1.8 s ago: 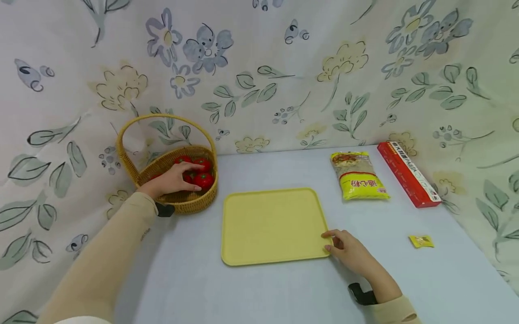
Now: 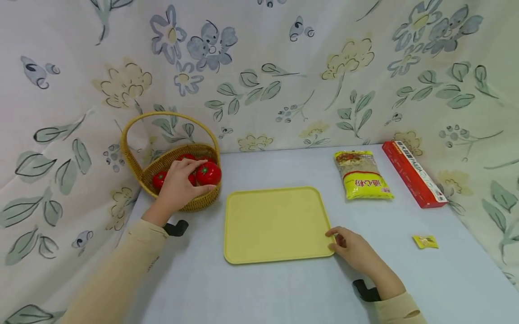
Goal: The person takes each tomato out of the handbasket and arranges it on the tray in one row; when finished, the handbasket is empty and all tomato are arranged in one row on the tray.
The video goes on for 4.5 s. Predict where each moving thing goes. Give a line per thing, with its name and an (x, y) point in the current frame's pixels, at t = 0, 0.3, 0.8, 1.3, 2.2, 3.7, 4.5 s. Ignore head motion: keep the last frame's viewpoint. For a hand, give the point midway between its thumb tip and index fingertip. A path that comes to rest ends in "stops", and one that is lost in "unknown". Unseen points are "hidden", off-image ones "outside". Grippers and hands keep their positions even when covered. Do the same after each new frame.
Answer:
red tomato: (208, 174) (229, 193) (238, 204) (235, 209) stops
left hand: (208, 176) (228, 194) (238, 205) (236, 211) (201, 164) (208, 163) (204, 163)

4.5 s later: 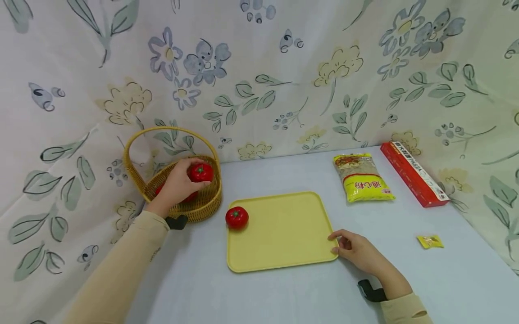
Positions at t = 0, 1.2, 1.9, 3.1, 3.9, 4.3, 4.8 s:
red tomato: (201, 173) (258, 213) (260, 215) stops
left hand: (204, 173) (261, 215) (263, 218) (261, 215) (204, 167) (194, 158) (194, 170)

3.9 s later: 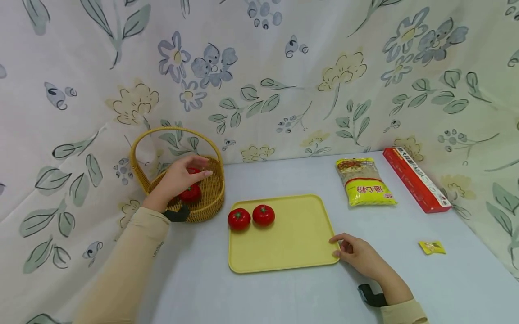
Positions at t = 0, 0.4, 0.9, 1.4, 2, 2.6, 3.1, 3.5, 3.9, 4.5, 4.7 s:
red tomato: (193, 176) (193, 176) (192, 173) (193, 173) (198, 170) (210, 180) (271, 199) (284, 212) stops
left hand: (208, 167) (198, 159) (198, 170) (196, 175) (202, 172) (216, 181) (276, 201) (290, 215) stops

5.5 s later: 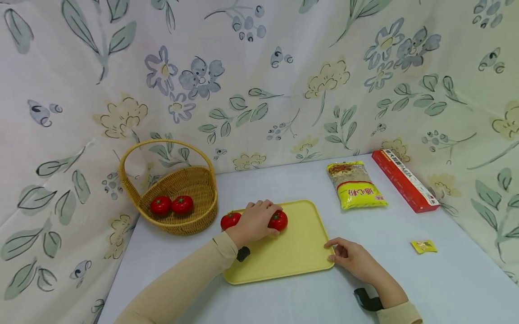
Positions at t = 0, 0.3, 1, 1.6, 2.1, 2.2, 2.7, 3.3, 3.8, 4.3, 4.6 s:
red tomato: (182, 205) (182, 205) (182, 205) (182, 205) (182, 205) (182, 205) (182, 205) (184, 204) (185, 204) (193, 202) (212, 203)
left hand: (280, 222) (279, 222) (241, 200) (240, 224) (240, 226) (238, 217) (194, 182) (190, 200) (191, 205) (198, 203) (219, 205)

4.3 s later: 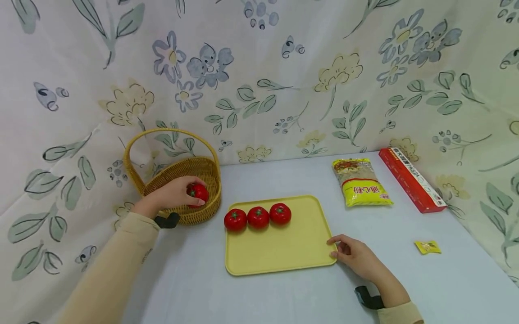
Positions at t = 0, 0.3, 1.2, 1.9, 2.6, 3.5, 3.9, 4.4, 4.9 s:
red tomato: (198, 193) (218, 196) (297, 197) (306, 208) stops
left hand: (203, 194) (224, 198) (303, 199) (312, 210) (311, 208) (241, 176) (193, 170) (174, 181) (173, 191)

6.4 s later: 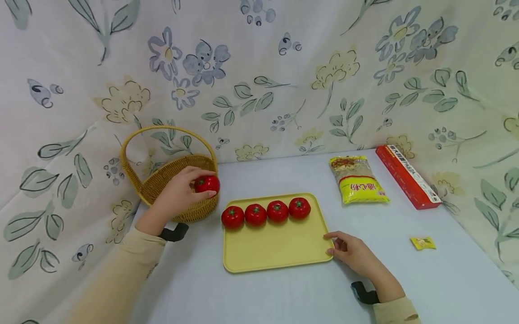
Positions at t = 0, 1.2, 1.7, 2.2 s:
red tomato: (208, 185) (309, 213) (319, 223) (322, 225)
left hand: (213, 185) (316, 216) (326, 226) (329, 229)

